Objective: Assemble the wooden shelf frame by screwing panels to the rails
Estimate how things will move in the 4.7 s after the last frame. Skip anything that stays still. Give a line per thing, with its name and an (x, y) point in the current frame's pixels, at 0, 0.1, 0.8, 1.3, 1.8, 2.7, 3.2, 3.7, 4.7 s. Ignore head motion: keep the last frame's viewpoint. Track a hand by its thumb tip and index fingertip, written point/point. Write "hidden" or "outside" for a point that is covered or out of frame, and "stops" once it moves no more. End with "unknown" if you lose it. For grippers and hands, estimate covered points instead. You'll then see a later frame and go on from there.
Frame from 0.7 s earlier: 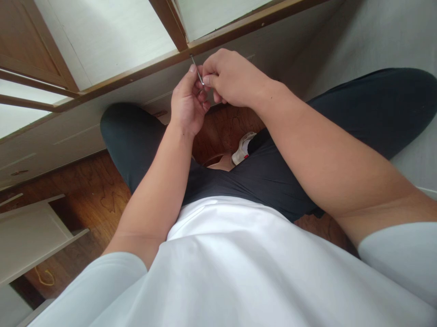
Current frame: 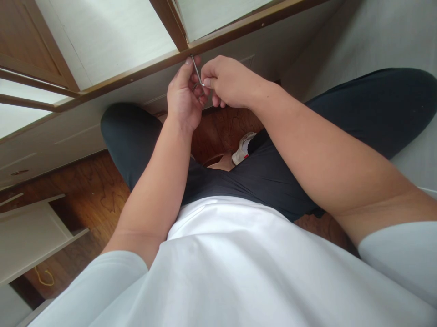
left hand: (193, 57)/(189, 55) (193, 56)/(190, 58) (191, 54)/(186, 54) (196, 56)/(196, 59) (197, 56)/(197, 61) (191, 53)/(196, 50) (195, 57)/(194, 46) unknown
right hand: (208, 89)/(210, 94) (207, 89)/(210, 94) (212, 96)/(214, 102) (206, 84)/(210, 96) (204, 80)/(208, 92) (199, 75)/(205, 82) (198, 76)/(203, 86) (198, 74)/(199, 83) (200, 78)/(201, 82)

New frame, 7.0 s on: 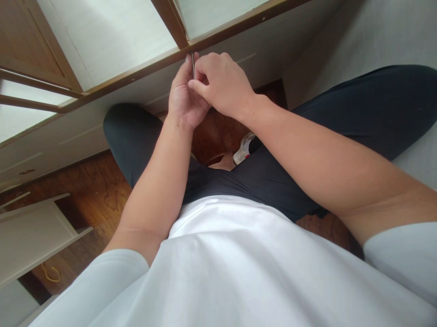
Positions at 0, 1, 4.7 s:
left hand: (201, 55)/(215, 60) (190, 51)/(193, 56) unknown
right hand: (194, 81)/(200, 87) (203, 87)/(203, 93) (202, 76)/(204, 89)

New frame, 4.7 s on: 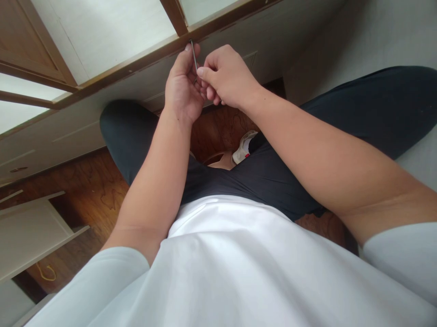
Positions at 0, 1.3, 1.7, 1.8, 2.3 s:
right hand: (202, 73)/(205, 86) (200, 71)/(202, 86) (202, 70)/(204, 83) (202, 69)/(207, 79) (202, 60)/(213, 61)

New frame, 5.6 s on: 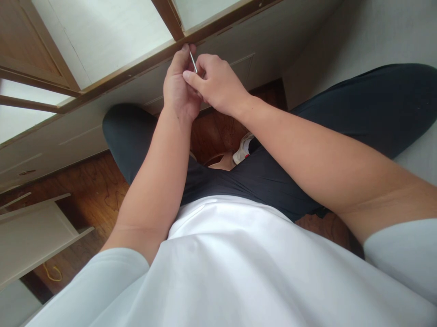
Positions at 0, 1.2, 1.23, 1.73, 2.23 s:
silver L-shaped hex key: (193, 62) (191, 52) (191, 52) (191, 53) hidden
left hand: (184, 43)/(188, 51) (184, 44)/(187, 56) (184, 44)/(186, 58) (184, 46)/(185, 66) (190, 56)/(187, 75)
right hand: (187, 71)/(199, 80) (192, 65)/(193, 78) (192, 64)/(192, 79) (190, 63)/(191, 83) (190, 75)/(192, 91)

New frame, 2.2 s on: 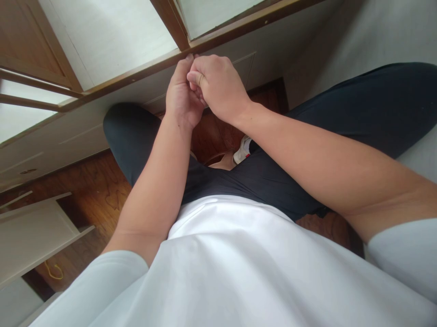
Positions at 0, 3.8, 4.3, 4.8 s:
left hand: (190, 55)/(187, 74) (187, 58)/(200, 64) (186, 55)/(189, 54) (188, 62)/(191, 66)
right hand: (190, 74)/(192, 90) (198, 80)/(205, 99) (207, 79)/(209, 78) (204, 62)/(214, 73)

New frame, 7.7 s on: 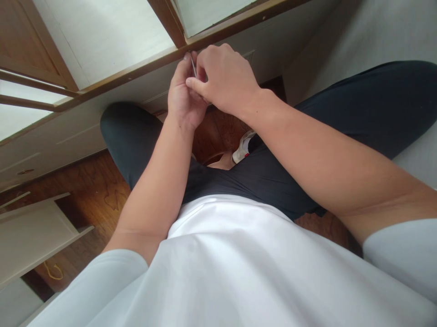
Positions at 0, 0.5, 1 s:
left hand: (191, 52)/(191, 39) (198, 50)/(199, 29) (193, 51)/(198, 45)
right hand: (190, 78)/(204, 84) (191, 74)/(205, 79) (204, 73)/(203, 83)

